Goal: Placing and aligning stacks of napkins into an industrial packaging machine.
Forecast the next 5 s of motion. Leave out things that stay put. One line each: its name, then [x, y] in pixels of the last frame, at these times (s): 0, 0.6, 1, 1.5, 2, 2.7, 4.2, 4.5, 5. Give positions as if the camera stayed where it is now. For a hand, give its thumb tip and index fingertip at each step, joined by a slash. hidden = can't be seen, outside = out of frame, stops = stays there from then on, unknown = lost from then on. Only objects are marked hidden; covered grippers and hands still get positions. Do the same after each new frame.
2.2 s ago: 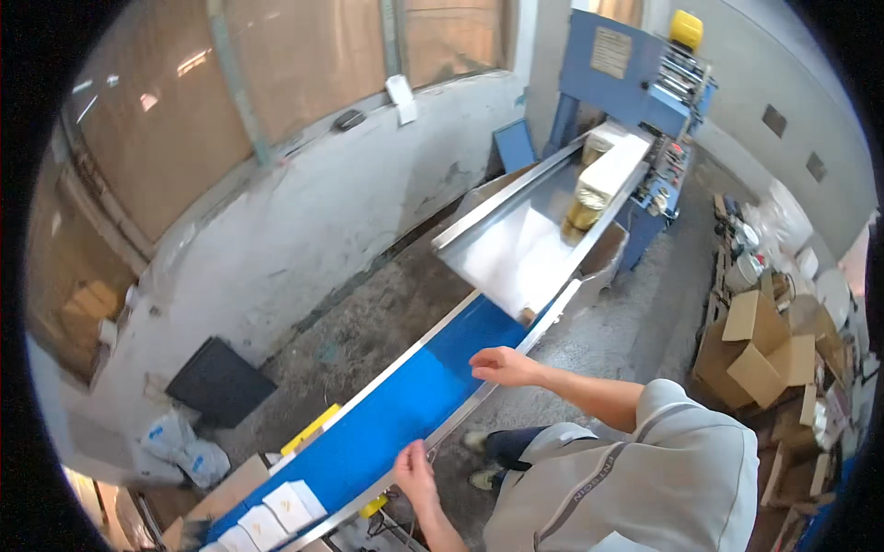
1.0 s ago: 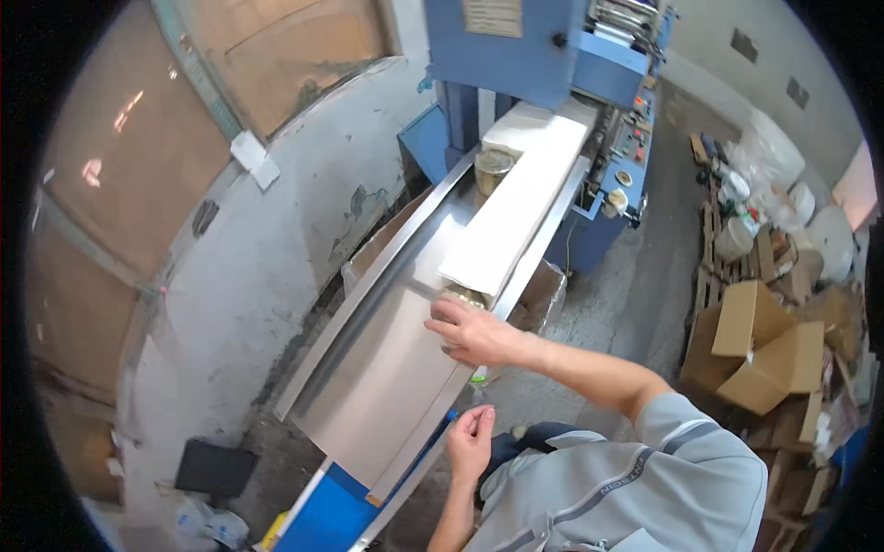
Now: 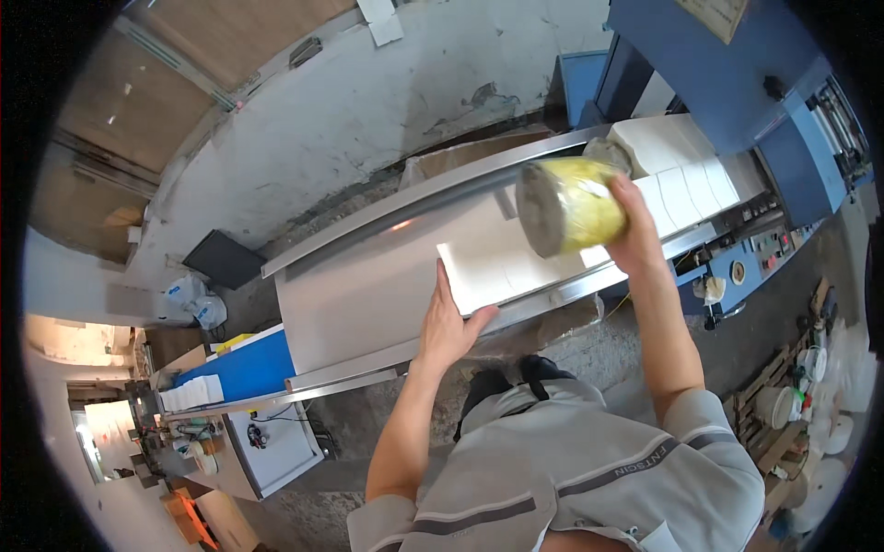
yellow tape-wrapped cylindrical weight: [569, 206] [447, 213] [445, 209] [452, 215] stops
white napkin stack: [472, 273] [473, 276] [472, 279] [469, 263] [479, 259] [324, 337] [295, 346] stops
white napkin stack: [530, 266] [530, 266] [530, 266] [530, 266] [530, 266] [530, 266] [471, 274] [371, 315] [341, 326]
left hand: [499, 311]/[443, 262] [496, 324]/[441, 279] [472, 325]/[447, 274] [494, 275]/[445, 257] [500, 279]/[462, 248] [309, 359]/[310, 328] [448, 292]/[444, 264] [351, 333]/[350, 310] [415, 320]/[401, 309]
right hand: [617, 177]/[589, 169] [440, 227]/[441, 176] [436, 245]/[434, 220] [489, 227]/[479, 202] [525, 257]/[517, 233] [497, 295]/[502, 279] [537, 315]/[528, 287] stops

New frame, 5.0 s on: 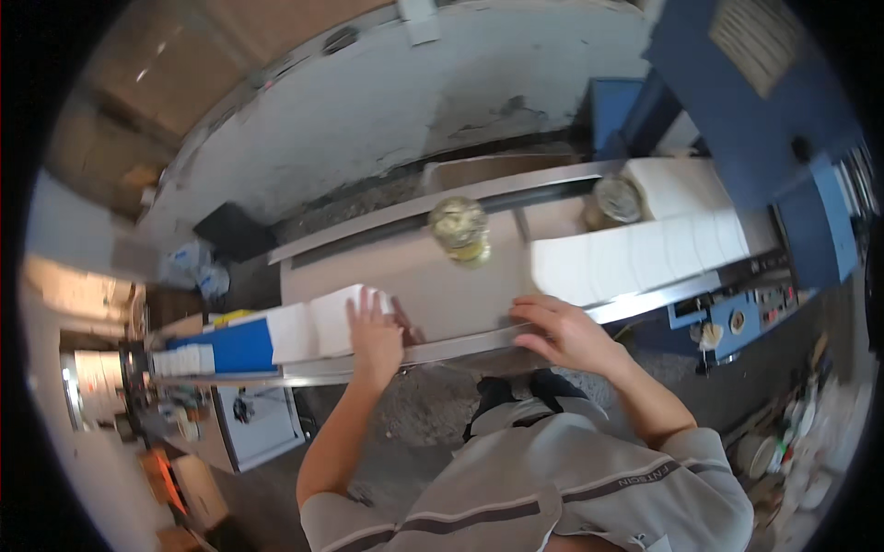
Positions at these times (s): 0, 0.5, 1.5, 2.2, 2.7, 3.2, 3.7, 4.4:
white napkin stack: [559, 269] [552, 259] [417, 307] [404, 304] stops
white napkin stack: [609, 262] [609, 262] [609, 262] [601, 253] [604, 254] [514, 278] [469, 290] [474, 290]
left hand: [410, 325]/[398, 312] [583, 277]/[531, 241] [392, 309]/[367, 290] [616, 265]/[568, 228] [616, 270]/[576, 226] [487, 290]/[466, 264] [536, 303]/[533, 296] [651, 260]/[608, 221]
right hand: [527, 341]/[523, 314] [621, 330]/[618, 302] [580, 321]/[569, 288] [643, 329]/[631, 299] [656, 325]/[645, 297] [612, 307]/[607, 281] [614, 303]/[611, 276] [687, 326]/[672, 304]

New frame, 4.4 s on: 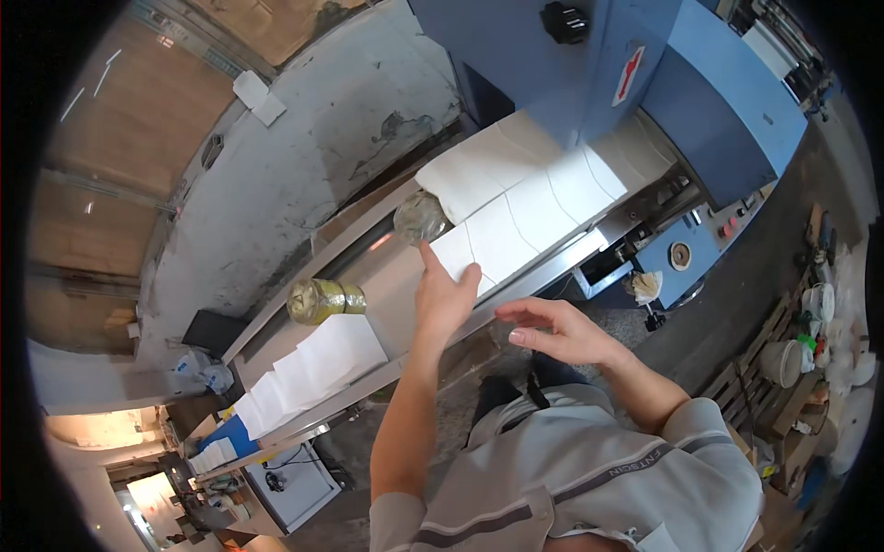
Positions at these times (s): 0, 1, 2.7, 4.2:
white napkin stack: [457, 258] [378, 406] [423, 436] [227, 444]
left hand: [479, 267]/[424, 246] [356, 437]/[334, 392] [407, 444]/[401, 424] [295, 512]/[301, 512]
right hand: [518, 339]/[503, 314] [377, 287]/[367, 244] [440, 401]/[425, 407] [226, 443]/[233, 432]

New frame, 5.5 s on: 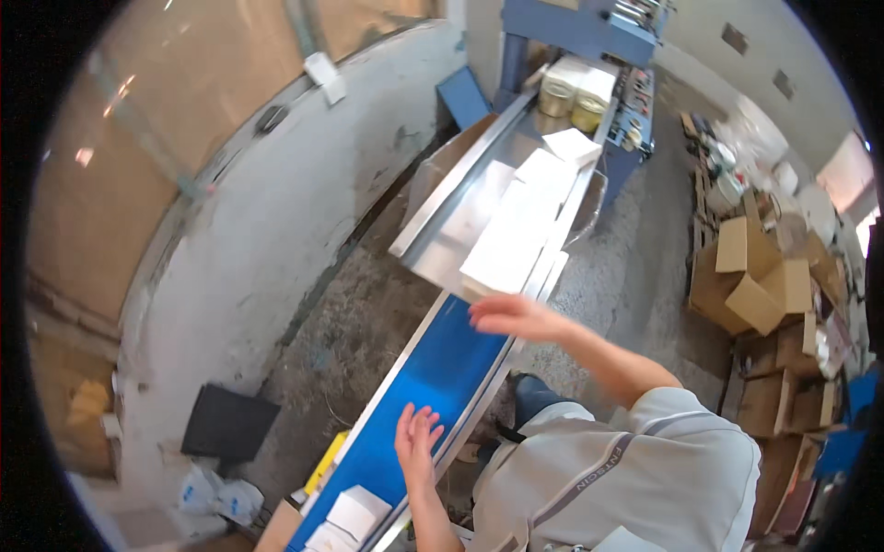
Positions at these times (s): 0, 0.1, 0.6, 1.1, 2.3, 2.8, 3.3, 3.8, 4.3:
white napkin stack: [493, 269] [493, 269] [496, 268] [489, 280] [385, 474] [381, 477] [405, 438] stops
white napkin stack: [517, 224] [517, 224] [517, 224] [517, 224] [517, 224] [517, 224] [517, 224] [467, 315] [407, 421]
white napkin stack: [570, 146] [570, 146] [564, 157] [544, 161] [547, 177] [547, 177] [547, 177] [519, 204] [513, 212]
left hand: [425, 419]/[416, 408] [431, 397]/[422, 388] [476, 310]/[476, 313] [471, 311]/[472, 315] [386, 480]/[389, 472] [361, 481]/[347, 490] [464, 323]/[457, 328] [452, 328]/[451, 326] [409, 428]/[404, 418]
right hand: [487, 323]/[478, 312] [525, 272]/[515, 263] [563, 138]/[567, 141] [541, 148]/[539, 162] [380, 468]/[382, 457] [393, 461]/[386, 440] [549, 151]/[554, 143] [526, 191]/[524, 175] [414, 387]/[414, 387]

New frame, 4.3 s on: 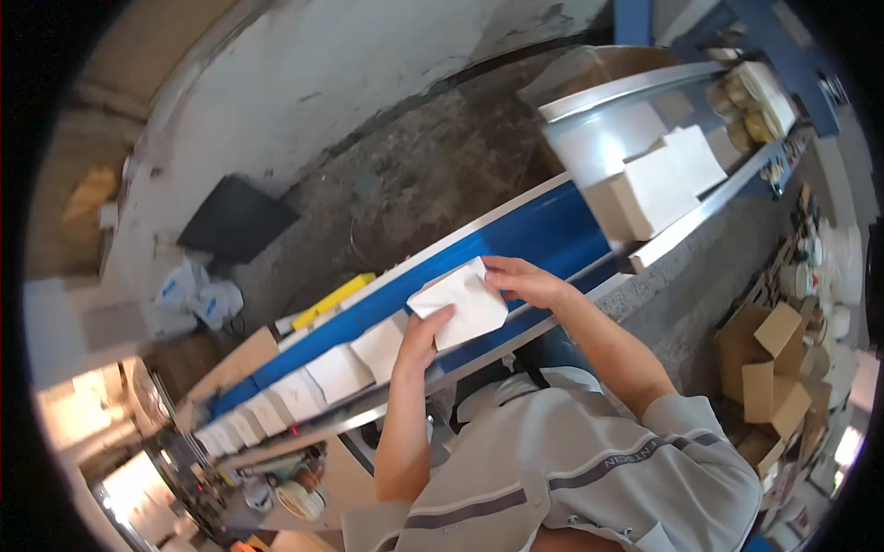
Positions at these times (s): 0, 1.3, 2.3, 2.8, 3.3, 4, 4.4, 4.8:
white napkin stack: [459, 304] hidden [511, 263] [505, 270] [533, 259] [502, 289] [514, 280] [518, 287]
white napkin stack: [691, 160] [674, 156] [655, 176] stops
left hand: [453, 310]/[450, 293] [605, 208]/[602, 215] [519, 253]/[478, 250] [505, 238]/[496, 236] [479, 241]/[511, 235] [498, 277]/[477, 264] [494, 269]/[483, 267] [539, 232]/[508, 231]
right hand: [489, 271]/[479, 265] [688, 157]/[678, 151] [533, 229]/[528, 243] [518, 226]/[534, 228] [541, 236]/[542, 233] [508, 263]/[509, 234] [515, 250]/[527, 239] [690, 186]/[681, 160]

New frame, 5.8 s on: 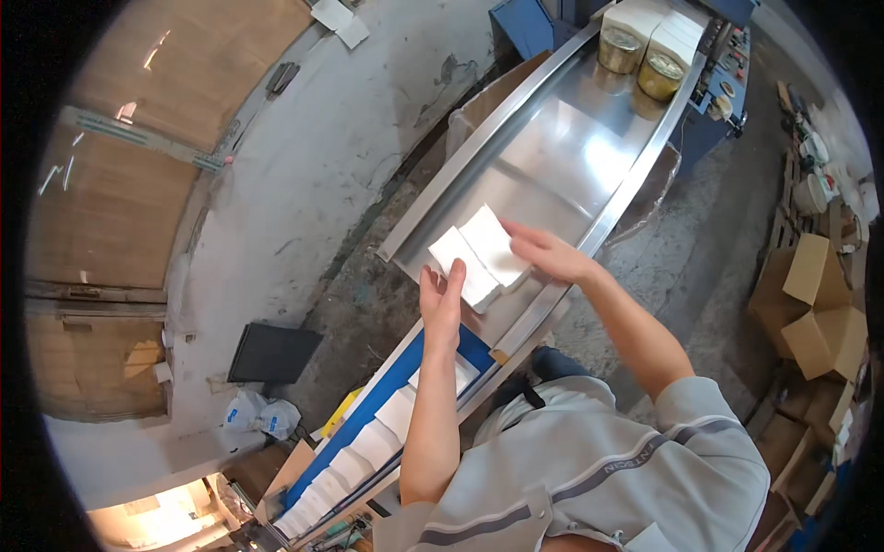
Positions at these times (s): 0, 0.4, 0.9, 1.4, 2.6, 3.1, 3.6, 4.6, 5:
white napkin stack: [478, 258] [460, 275] [461, 266] [440, 274] [378, 333] [474, 327] [471, 339] hidden hidden
left hand: [464, 262]/[439, 264] [449, 266]/[445, 257] [461, 266]/[451, 254] [420, 287]/[439, 264] [387, 339]/[388, 332] [486, 330]/[486, 318] [479, 340]/[481, 333] [425, 333]/[414, 325] [569, 217]/[563, 214]
right hand: [513, 255]/[508, 228] [504, 312]/[484, 246] [504, 298]/[486, 223] [479, 335]/[445, 262] [448, 397]/[448, 357] [508, 418]/[497, 391] [519, 414]/[504, 387] [604, 311]/[594, 279] [662, 107]/[657, 75]

